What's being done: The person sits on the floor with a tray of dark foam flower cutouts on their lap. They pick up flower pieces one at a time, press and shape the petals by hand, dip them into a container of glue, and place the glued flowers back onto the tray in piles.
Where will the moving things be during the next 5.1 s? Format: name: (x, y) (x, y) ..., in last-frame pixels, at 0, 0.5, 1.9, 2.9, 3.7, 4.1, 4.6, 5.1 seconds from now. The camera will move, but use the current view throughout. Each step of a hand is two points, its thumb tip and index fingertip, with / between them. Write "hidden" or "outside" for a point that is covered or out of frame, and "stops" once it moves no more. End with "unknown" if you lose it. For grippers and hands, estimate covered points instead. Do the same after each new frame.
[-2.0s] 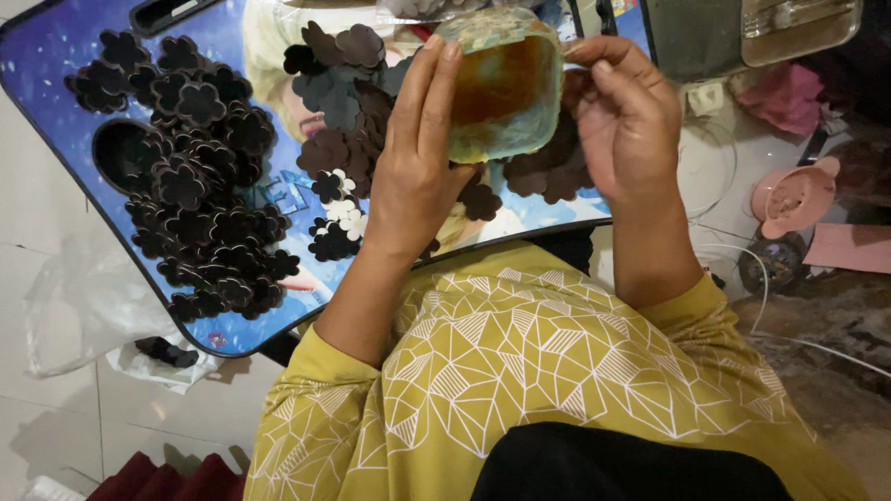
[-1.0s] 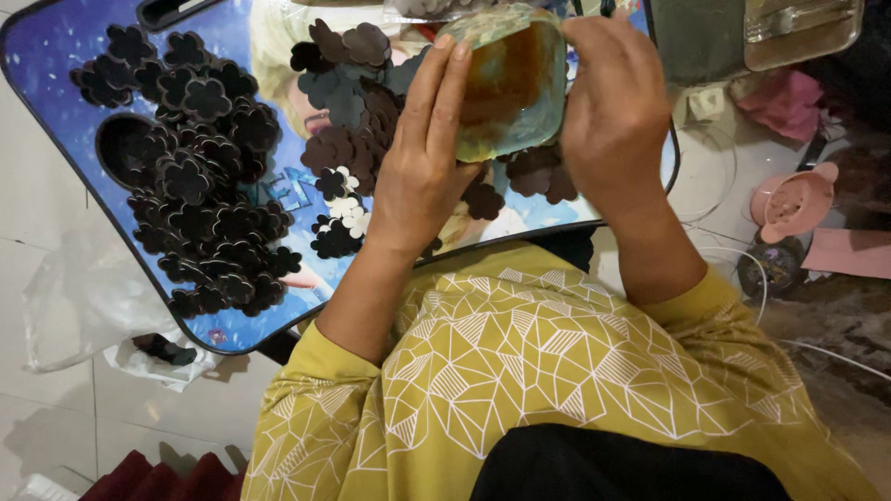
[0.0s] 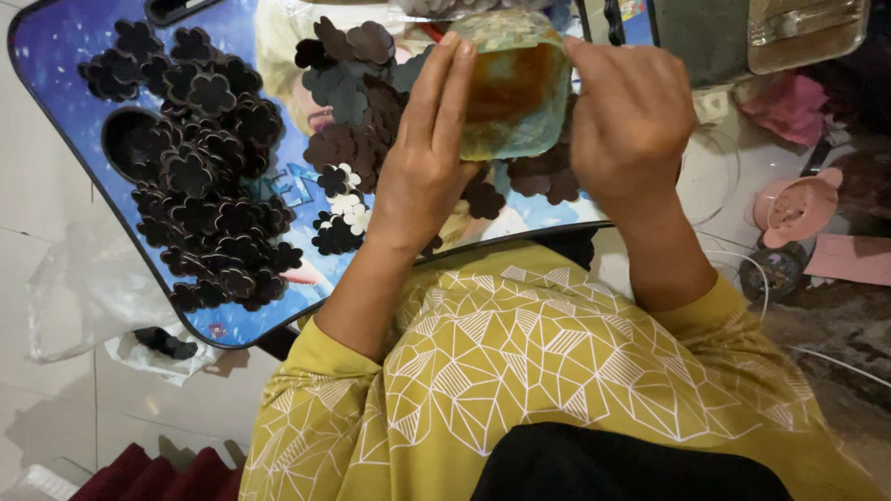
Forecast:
clear plastic tub of amber glue: (507, 85) (505, 84) (509, 69) (513, 70) (514, 68) (518, 66) (525, 80) (525, 80)
left hand: (462, 153)/(464, 57) (468, 155)/(465, 59) (484, 126)/(449, 31) (480, 128)/(455, 38) (484, 135)/(455, 38) (484, 133)/(460, 37) (554, 208)/(549, 159) (513, 217)/(506, 214)
right hand: (596, 68)/(580, 53) (678, 45)/(666, 21) (590, 118)/(572, 100) (643, 105)/(624, 89) (664, 94)/(649, 78) (643, 127)/(629, 135) (604, 173)/(588, 184) (563, 215)/(541, 202)

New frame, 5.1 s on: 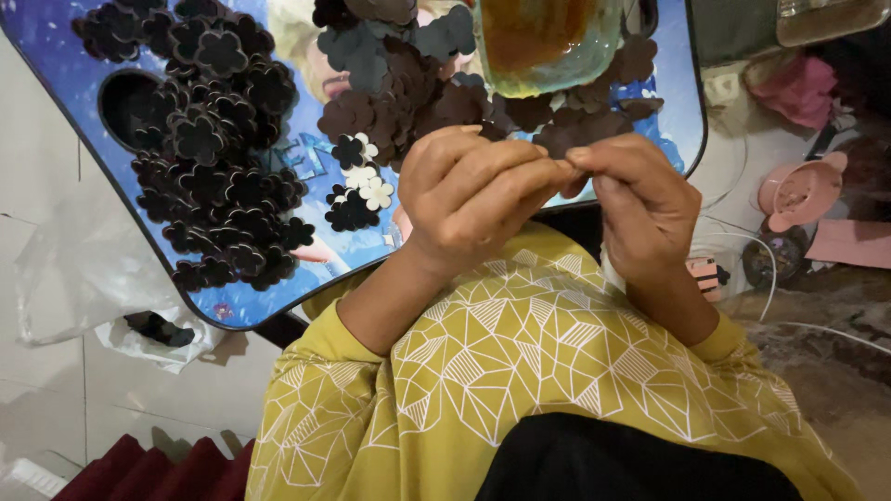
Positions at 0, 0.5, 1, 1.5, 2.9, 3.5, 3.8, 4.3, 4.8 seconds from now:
left hand: (559, 172)/(557, 166) (528, 248)/(503, 214) (466, 317)/(466, 298) (421, 341)/(415, 321) (387, 328)/(379, 325) (349, 303)/(340, 314) (384, 327)/(381, 318) (390, 325)/(380, 326) (349, 319)/(345, 319)
right hand: (601, 177)/(580, 163) (555, 231)/(538, 218) (498, 298)/(483, 292) (462, 311)/(437, 290) (435, 326)/(407, 300) (462, 293)/(426, 283) (461, 297)/(421, 301) (451, 304)/(418, 299) (461, 297)/(421, 295)

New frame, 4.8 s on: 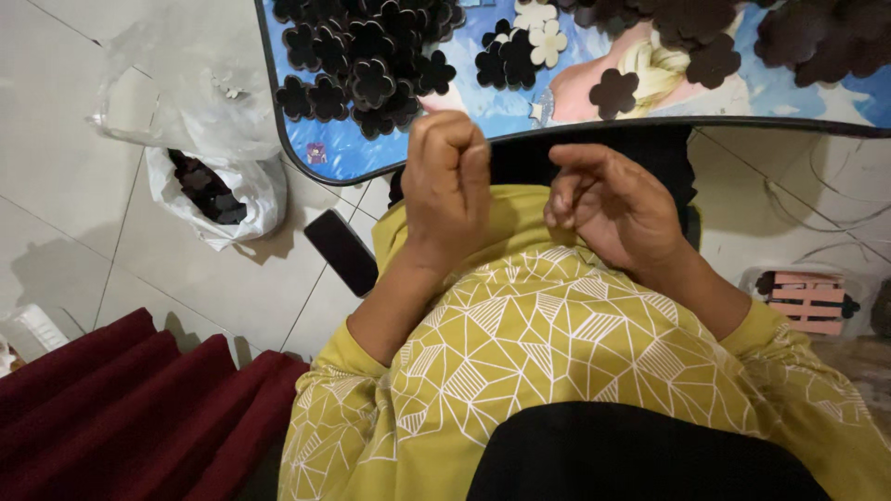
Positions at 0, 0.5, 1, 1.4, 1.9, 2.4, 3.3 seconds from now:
left hand: (482, 140)/(474, 142) (529, 141)/(530, 140) (553, 143)/(591, 131) (580, 153)/(621, 143) (571, 150)/(587, 119) (574, 117)/(589, 93) (537, 83)/(555, 56)
right hand: (621, 164)/(560, 161) (634, 164)/(613, 188) (596, 177)/(638, 143) (599, 164)/(621, 146) outside outside outside

